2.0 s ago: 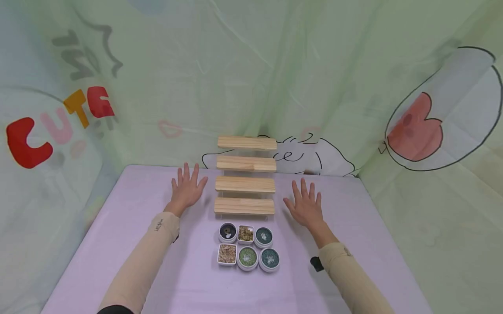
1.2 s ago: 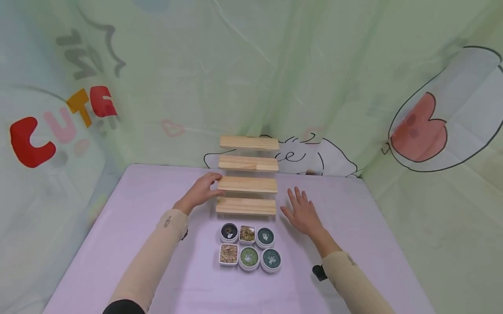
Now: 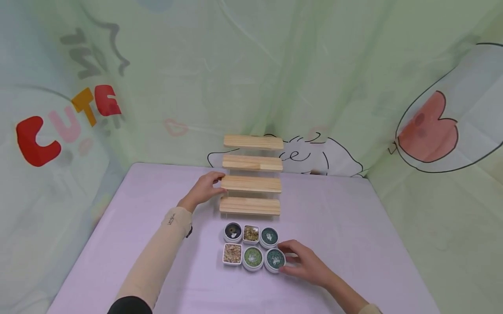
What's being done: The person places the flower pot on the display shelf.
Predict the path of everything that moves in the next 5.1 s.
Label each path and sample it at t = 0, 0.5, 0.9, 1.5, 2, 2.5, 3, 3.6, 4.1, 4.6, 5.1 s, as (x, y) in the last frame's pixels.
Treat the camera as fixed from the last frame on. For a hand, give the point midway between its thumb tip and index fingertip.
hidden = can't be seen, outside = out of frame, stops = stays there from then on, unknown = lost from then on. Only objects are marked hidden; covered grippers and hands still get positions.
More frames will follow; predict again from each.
round white pot with teal filling: (275, 260) (275, 259) (279, 251) (272, 212) (265, 182) (260, 163) (255, 149) (249, 140) (244, 137) stops
right hand: (289, 257) (288, 259) (292, 250) (286, 212) (278, 182) (273, 163) (267, 148) (261, 139) (258, 135) (262, 136) (273, 161)

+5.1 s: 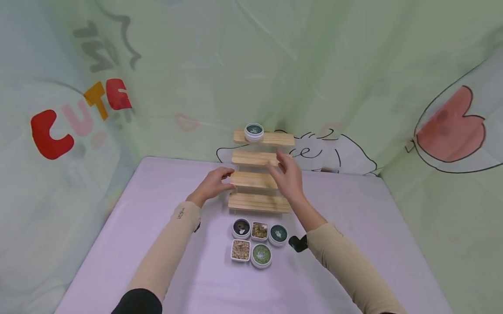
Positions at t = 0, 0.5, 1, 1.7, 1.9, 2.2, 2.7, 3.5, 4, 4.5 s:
round white pot with teal filling: (277, 235) (277, 235) (277, 235) (278, 234) (278, 234) (278, 233) (281, 218) (287, 182) (288, 158) (285, 143)
right hand: (283, 158) (291, 196) (293, 224) (291, 233) (291, 233) (291, 232) (295, 219) (301, 181) (301, 156) (299, 141)

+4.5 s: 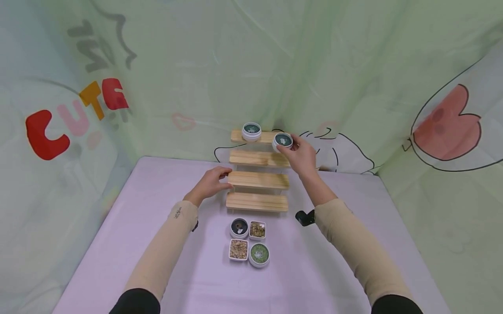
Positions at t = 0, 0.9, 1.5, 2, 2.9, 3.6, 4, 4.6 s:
round white pot with teal filling: (282, 142) (278, 134) stops
right hand: (296, 140) (291, 132) (291, 131) (297, 141) (294, 205) (279, 247) (274, 254) (272, 254)

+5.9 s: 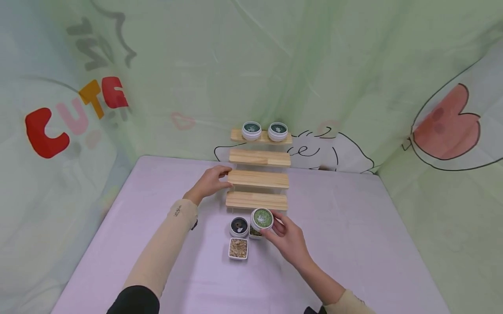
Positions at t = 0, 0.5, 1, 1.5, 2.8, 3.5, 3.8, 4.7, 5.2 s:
round white pot with green filling: (263, 220) (261, 188) (261, 166) (254, 157) (252, 152) stops
right hand: (276, 221) (275, 189) (274, 167) (267, 157) (268, 155) (275, 164) (278, 179) (278, 221) (276, 226)

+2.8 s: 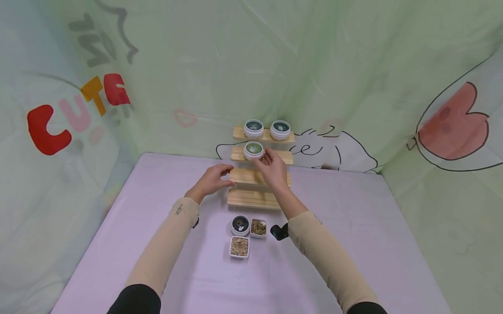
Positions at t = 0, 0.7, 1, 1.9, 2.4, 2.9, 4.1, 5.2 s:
square white pot with olive-brown gravel: (259, 228) (259, 228) (259, 228) (259, 228) (259, 228) (259, 228) (259, 226) (273, 200)
right hand: (270, 153) (277, 163) (279, 178) (280, 220) (278, 226) (274, 227) (273, 225) (286, 200)

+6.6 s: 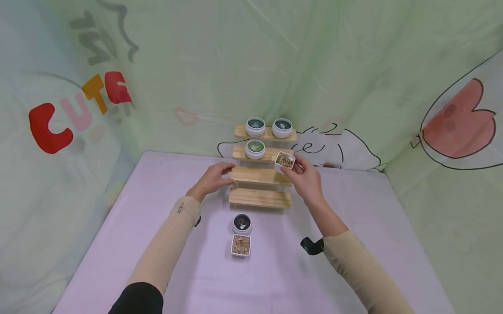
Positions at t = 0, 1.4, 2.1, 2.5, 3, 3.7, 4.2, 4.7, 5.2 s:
square white pot with olive-brown gravel: (284, 161) (283, 151) stops
right hand: (299, 161) (297, 150) (297, 148) (302, 154) (302, 175) (273, 227) (262, 248) (259, 248) (257, 245)

